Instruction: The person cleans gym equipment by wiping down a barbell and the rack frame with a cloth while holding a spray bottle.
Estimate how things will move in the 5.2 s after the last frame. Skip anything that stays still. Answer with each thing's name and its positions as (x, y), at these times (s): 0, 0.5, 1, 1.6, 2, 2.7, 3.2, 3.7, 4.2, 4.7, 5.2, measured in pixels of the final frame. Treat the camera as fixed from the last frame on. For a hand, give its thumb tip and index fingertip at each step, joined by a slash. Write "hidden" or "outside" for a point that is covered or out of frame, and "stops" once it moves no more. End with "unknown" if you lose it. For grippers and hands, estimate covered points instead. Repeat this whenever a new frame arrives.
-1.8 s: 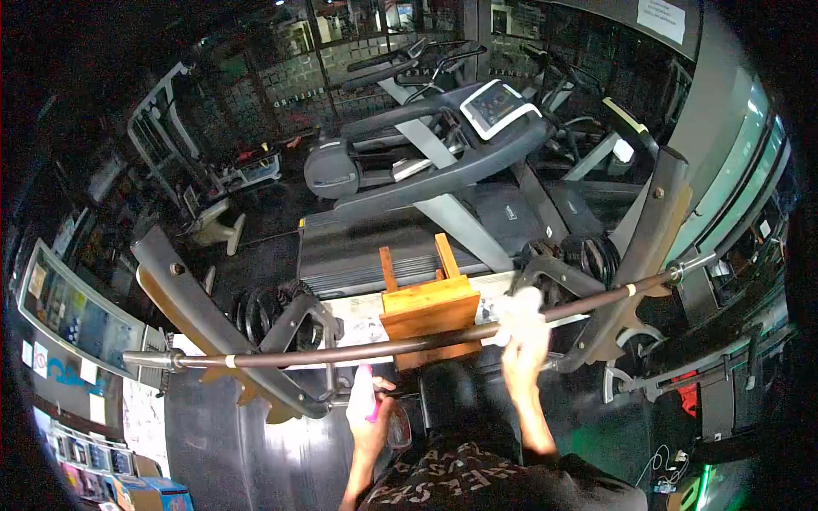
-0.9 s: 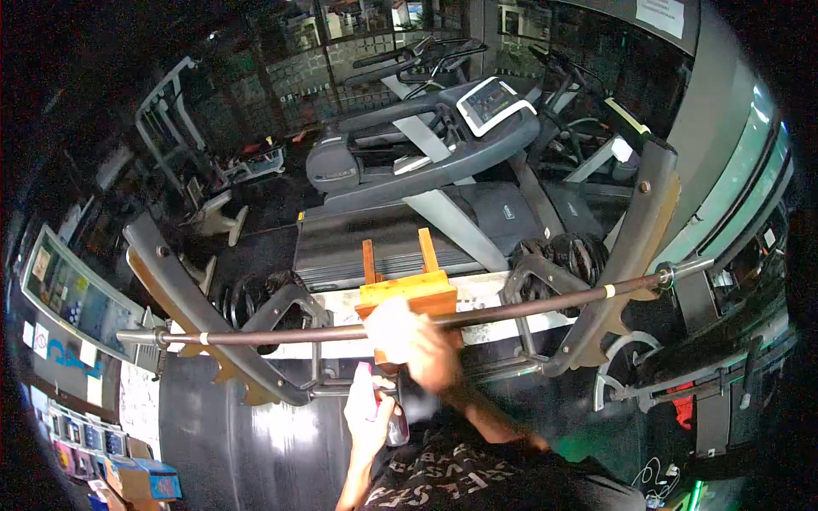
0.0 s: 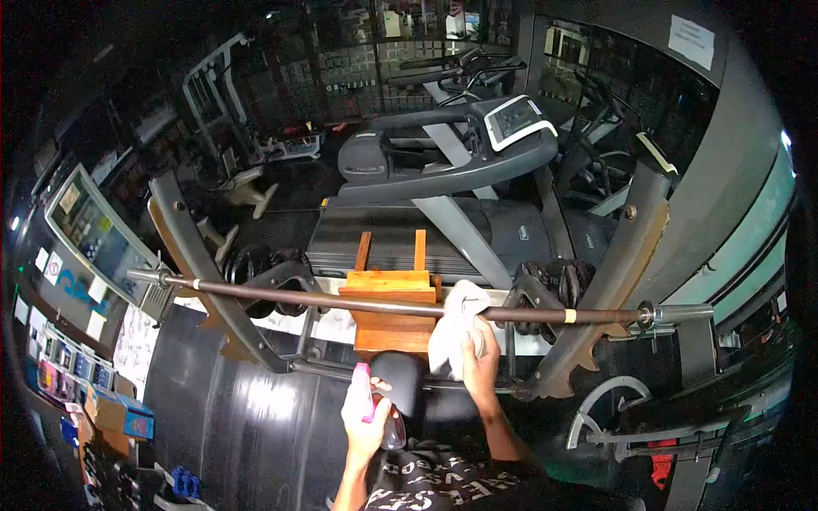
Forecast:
white cleaning cloth: (456, 326) (352, 300) (448, 308) (446, 310) (355, 305) (499, 287) (521, 309) (402, 314) (508, 329) (376, 341) (458, 332)
clear spray bottle with pink nozzle: (378, 409) (367, 414) (387, 413) (400, 405) (390, 390) (418, 394) (427, 406) (410, 398) (382, 403) (377, 403) (374, 403)
left hand: (387, 399)/(366, 367) (371, 401)/(347, 375) (393, 405)/(376, 380) (409, 396)/(396, 372) (398, 380)/(383, 355) (430, 383)/(406, 355) (438, 395)/(421, 369) (418, 389)/(396, 359) (390, 392)/(372, 366) (382, 391)/(360, 362) (381, 390)/(356, 361)
right hand: (462, 334)/(465, 318) (358, 313)/(344, 299) (464, 310)/(453, 298) (466, 309)/(454, 298) (379, 309)/(368, 295) (507, 287)/(503, 272) (540, 315)/(534, 299) (422, 326)/(412, 314) (504, 337)/(515, 319) (393, 352)/(385, 340) (478, 333)/(464, 330)

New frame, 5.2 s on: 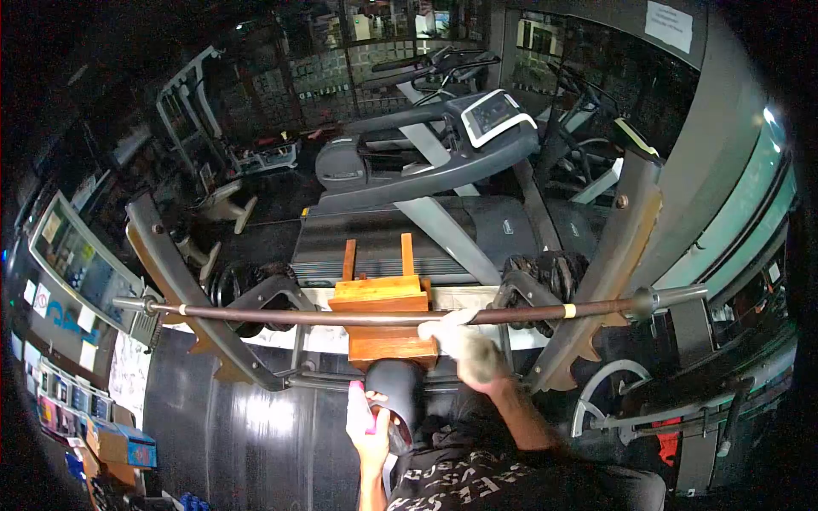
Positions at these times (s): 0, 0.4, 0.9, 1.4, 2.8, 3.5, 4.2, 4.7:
white cleaning cloth: (456, 337) (551, 336) (403, 343) (513, 298) (319, 325) (467, 316) (401, 331) (543, 297)
left hand: (385, 406)/(357, 380) (397, 396)/(372, 366) (396, 402)/(369, 373) (390, 406)/(364, 379) (380, 412)/(352, 390) (384, 403)/(365, 380) (379, 406)/(358, 386) (388, 403)/(366, 378)
right hand: (478, 336)/(463, 334) (561, 338)/(567, 318) (431, 352)/(422, 331) (517, 294)/(517, 289) (334, 326)/(314, 318) (497, 327)/(473, 311) (425, 343)/(407, 332) (553, 306)/(552, 287)

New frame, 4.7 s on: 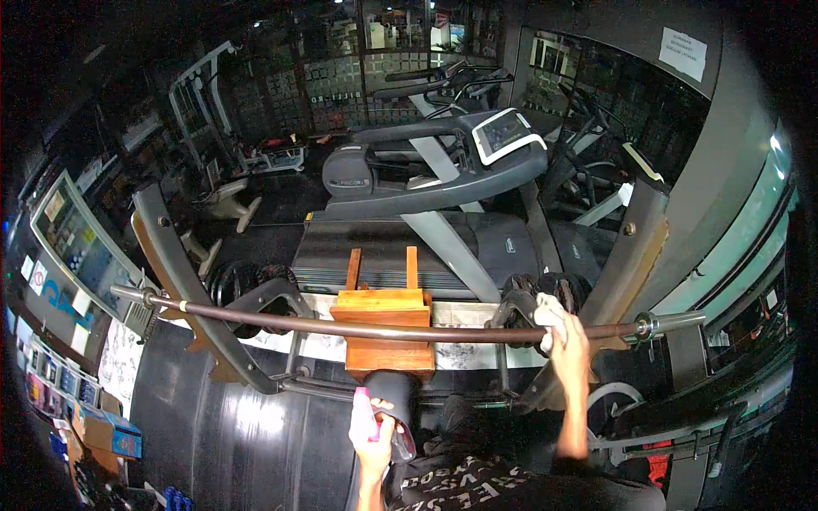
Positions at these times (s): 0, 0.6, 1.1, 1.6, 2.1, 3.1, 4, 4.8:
white cleaning cloth: (550, 319) (530, 317) (521, 331) (514, 333) (594, 321) (527, 329) (526, 396) (497, 348)
clear spray bottle with pink nozzle: (383, 427) (397, 424) (420, 416) (418, 424) (430, 423) (471, 428) (533, 466) (500, 431)
left hand: (392, 416)/(371, 391) (405, 413)/(383, 386) (430, 408)/(412, 376) (423, 410)/(403, 382) (436, 411)/(417, 379) (479, 415)/(460, 381) (541, 458)/(531, 431) (508, 420)/(491, 388)
right hand: (559, 328)/(558, 310) (536, 325)/(542, 308) (527, 343)/(534, 322) (525, 340)/(523, 323) (593, 335)/(601, 319) (535, 340)/(533, 328) (536, 387)/(533, 376) (501, 358)/(500, 348)

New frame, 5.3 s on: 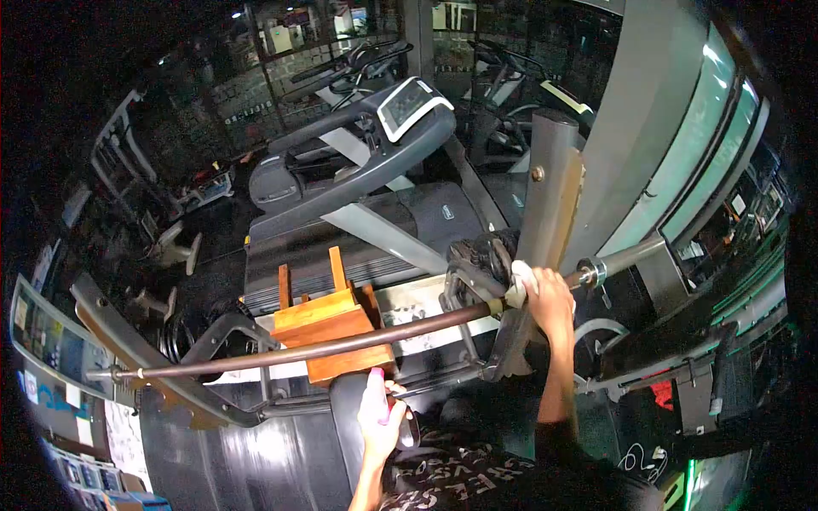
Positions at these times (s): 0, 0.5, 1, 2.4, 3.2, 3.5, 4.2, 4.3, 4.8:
white cleaning cloth: (521, 282) (401, 316) (444, 298) (436, 338) (460, 352) (509, 310) (489, 332) (466, 341) (545, 349)
clear spray bottle with pink nozzle: (392, 410) (376, 415) (352, 410) (382, 399) (368, 417) (376, 413) (426, 390) (435, 383) (466, 364)
left hand: (400, 399)/(374, 367) (387, 405)/(365, 370) (363, 404)/(345, 366) (396, 389)/(373, 347) (378, 408)/(358, 371) (385, 402)/(361, 365) (434, 385)/(424, 341) (448, 380)/(439, 334) (476, 370)/(479, 322)
right hand: (534, 273)/(538, 268) (414, 322)/(407, 308) (456, 293)/(460, 292) (457, 344)/(454, 326) (488, 338)/(472, 330) (512, 311)/(508, 301) (506, 317)/(512, 311) (474, 340)/(483, 323) (555, 340)/(556, 327)

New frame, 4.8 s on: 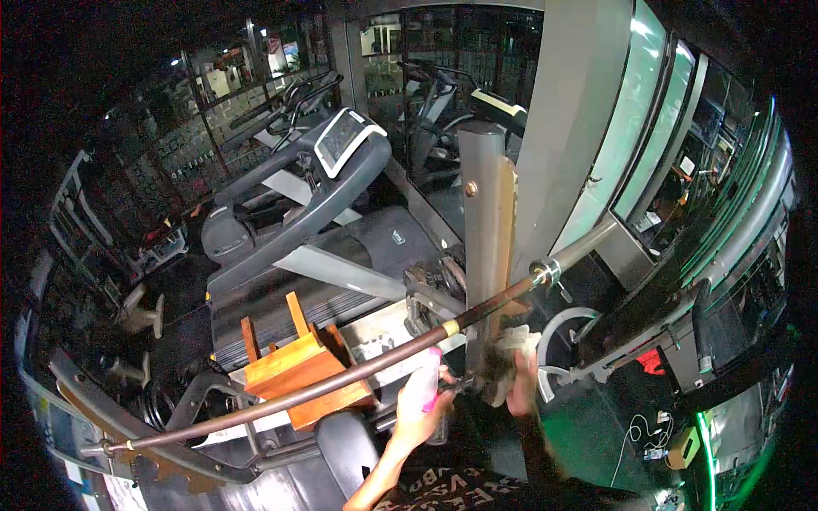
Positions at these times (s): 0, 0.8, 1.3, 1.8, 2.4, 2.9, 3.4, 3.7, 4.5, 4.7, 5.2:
white cleaning cloth: (511, 358) (540, 343) (557, 333) (545, 324) (522, 308) (544, 169) (491, 221) (472, 274) (475, 252) (491, 142) (448, 134)
clear spray bottle with pink nozzle: (431, 391) (469, 353) (491, 338) (482, 318) (465, 302) (438, 309) (422, 308) (425, 313) (428, 319) (430, 319) (429, 311)
left hand: (443, 394)/(434, 348) (487, 339)/(479, 315) (507, 321)/(487, 290) (499, 302)/(491, 290) (485, 291)/(481, 282) (456, 302)/(456, 277) (442, 303)/(442, 286) (443, 310)/(446, 296) (449, 319)/(450, 299) (452, 318)/(454, 296) (449, 308)/(448, 287)
right hand: (519, 347)/(518, 334) (556, 331)/(555, 322) (572, 317)/(569, 307) (555, 311)/(553, 303) (533, 305)/(543, 294) (546, 200)/(536, 165) (487, 246)/(479, 223) (501, 274)/(490, 252) (497, 252)/(488, 239) (513, 129)/(506, 108) (448, 118)/(457, 115)

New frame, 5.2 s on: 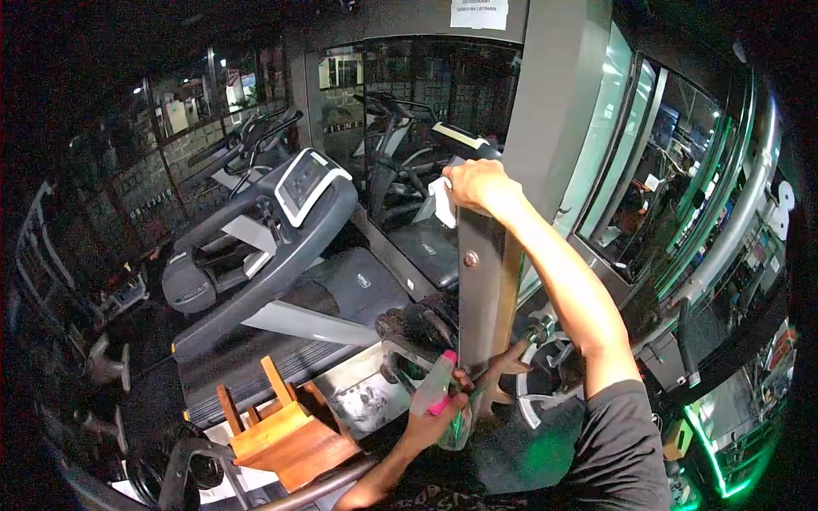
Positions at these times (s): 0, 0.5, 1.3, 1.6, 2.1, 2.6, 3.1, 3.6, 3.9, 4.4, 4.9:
white cleaning cloth: (445, 198) (466, 193) (455, 211) (461, 252) (454, 318) (449, 182) (433, 190) (464, 195) (492, 215) (512, 293) (472, 213)
right hand: (446, 181)/(453, 175) (463, 214)/(468, 208) (462, 237)/(461, 225) (459, 284)/(460, 274) (443, 345)/(444, 337) (453, 216)/(454, 208) (442, 183)/(442, 172) (484, 190)/(478, 175) (516, 237)/(507, 211) (509, 319)/(508, 295) (498, 247)/(481, 221)

